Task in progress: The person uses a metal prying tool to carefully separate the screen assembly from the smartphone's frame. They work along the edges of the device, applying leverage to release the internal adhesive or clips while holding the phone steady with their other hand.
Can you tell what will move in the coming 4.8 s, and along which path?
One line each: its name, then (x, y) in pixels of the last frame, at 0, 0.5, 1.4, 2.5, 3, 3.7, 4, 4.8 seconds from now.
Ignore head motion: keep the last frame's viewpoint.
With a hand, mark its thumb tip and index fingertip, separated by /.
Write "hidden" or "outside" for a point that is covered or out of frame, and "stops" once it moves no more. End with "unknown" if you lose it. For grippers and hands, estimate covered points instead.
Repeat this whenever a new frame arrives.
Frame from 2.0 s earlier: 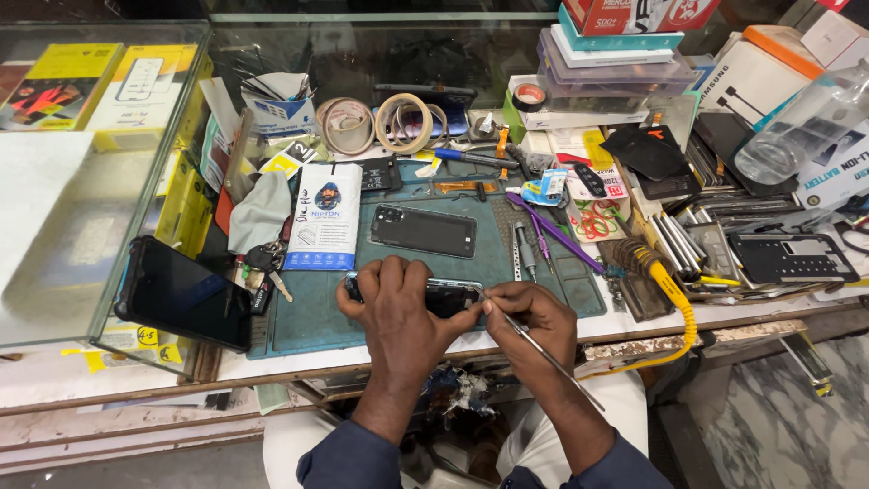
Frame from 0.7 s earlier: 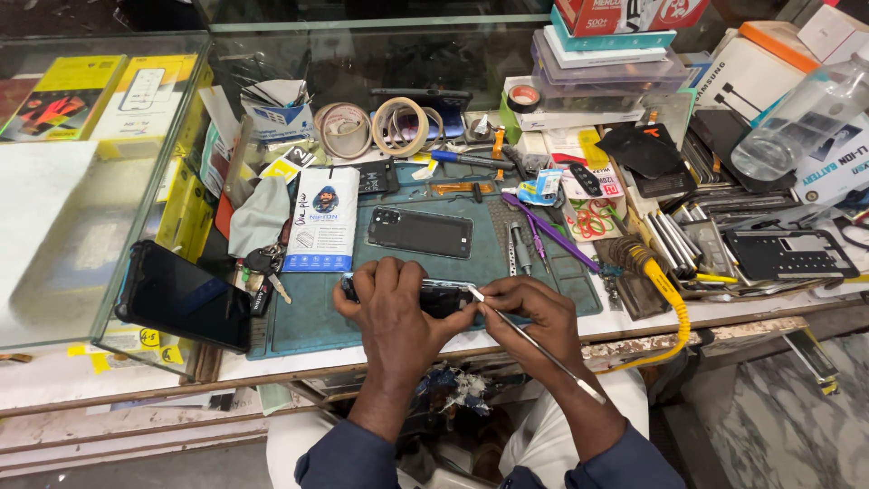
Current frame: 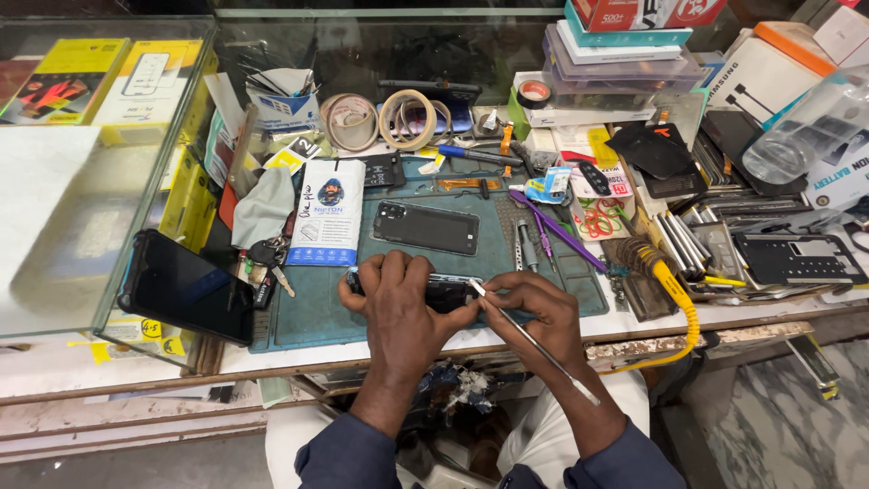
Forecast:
metal prying tool: (535, 342) (543, 342) (544, 341) (534, 340) (537, 337) (534, 335) (530, 343) (505, 320)
right hand: (486, 306)/(493, 303) (493, 307)/(494, 300) (489, 306)/(487, 295) (479, 307)/(483, 300) (478, 304)/(481, 297) (474, 304)/(476, 296) (475, 307)/(480, 300) (455, 279)/(466, 275)

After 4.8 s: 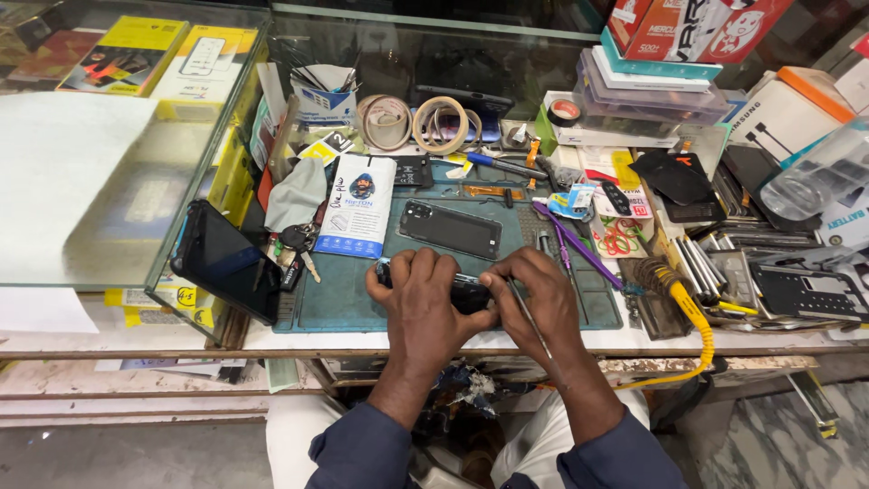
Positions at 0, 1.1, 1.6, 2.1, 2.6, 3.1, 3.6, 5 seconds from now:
metal prying tool: (531, 322) (566, 382) (582, 397) (586, 343) (575, 346) (573, 346) (571, 347) (562, 337)
right hand: (486, 278)/(496, 276) (533, 355)/(540, 353) (543, 359)/(541, 345) (528, 315)/(530, 301) (518, 308)/(523, 304) (517, 308)/(522, 303) (515, 307)/(521, 305) (505, 303)/(505, 298)

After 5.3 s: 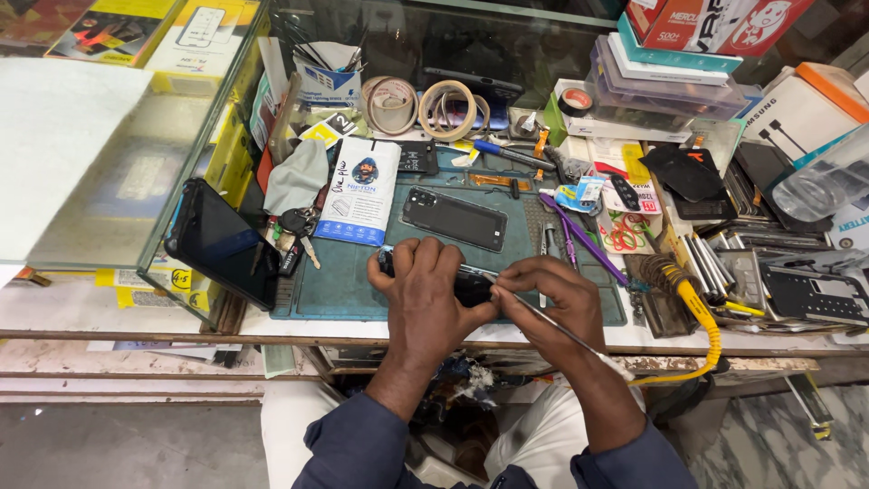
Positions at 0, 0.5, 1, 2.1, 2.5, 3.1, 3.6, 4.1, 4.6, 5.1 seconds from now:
metal prying tool: (561, 327) (563, 329) (542, 329) (555, 328) (549, 333) stops

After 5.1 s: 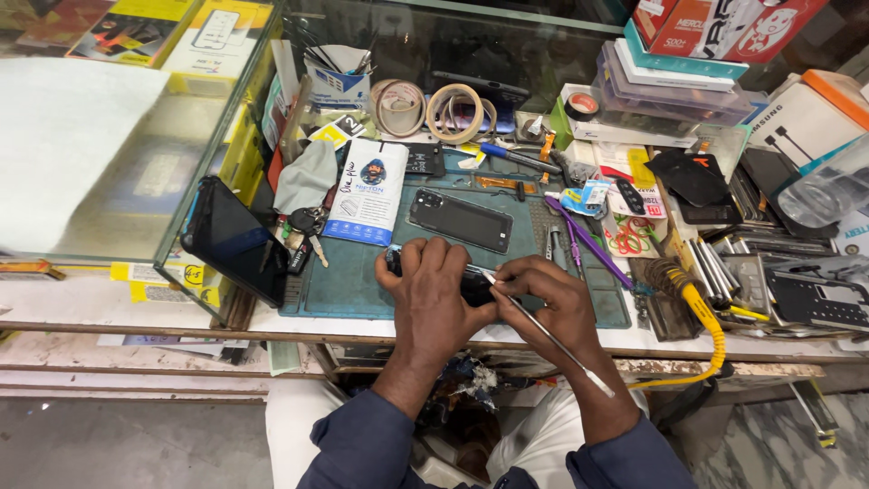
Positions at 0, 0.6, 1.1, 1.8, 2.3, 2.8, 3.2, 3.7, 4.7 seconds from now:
metal prying tool: (549, 334) (549, 331) (556, 331) (550, 329) (554, 326) (551, 324) (555, 331) (543, 336) (565, 317)
left hand: (496, 305)/(465, 270) (501, 297)/(467, 269) (501, 298)/(467, 270) (501, 298)/(467, 270) (497, 293)/(469, 269) (495, 303)/(471, 267) (477, 288)/(464, 261) (480, 271)/(474, 273) (465, 288)/(422, 250)

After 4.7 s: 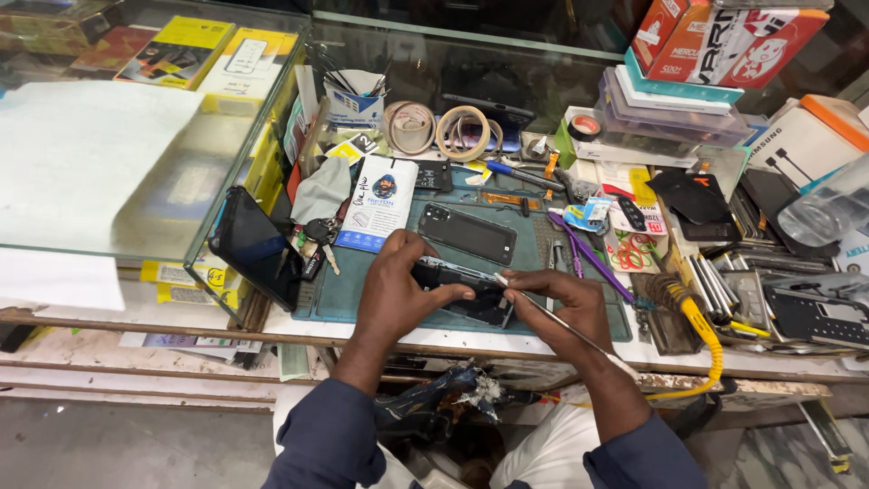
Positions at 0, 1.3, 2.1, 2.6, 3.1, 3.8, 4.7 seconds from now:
metal prying tool: (566, 326) (560, 320) (560, 326) (557, 329) (549, 333) stops
right hand: (511, 297)/(511, 287) (497, 299)/(506, 292) (494, 301)/(505, 295) (491, 302)/(503, 296) (488, 303)/(498, 294) (493, 306)/(502, 298) (494, 307)/(503, 301)

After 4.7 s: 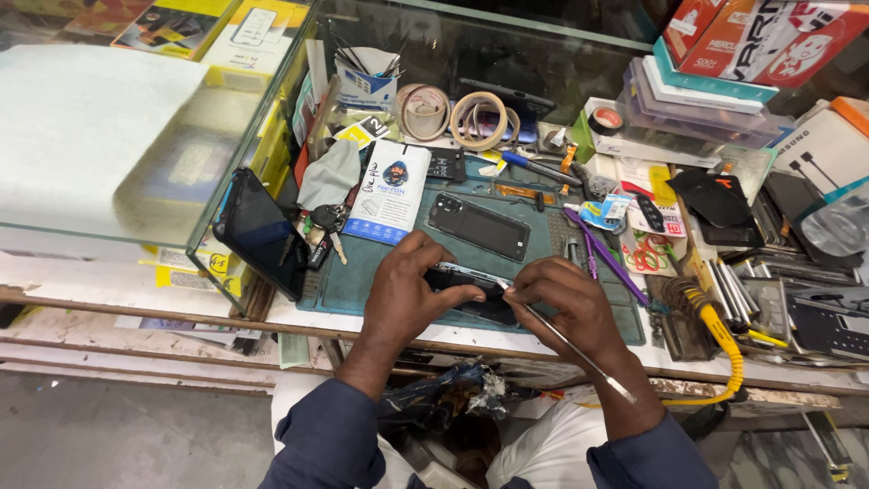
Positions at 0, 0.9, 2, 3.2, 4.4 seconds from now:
metal prying tool: (568, 341) (569, 339) (555, 343) (563, 332) (554, 322)
right hand: (506, 307)/(516, 301) (509, 308)/(517, 299) (499, 309)/(509, 301) (497, 306)/(504, 294) (491, 304)/(495, 290)

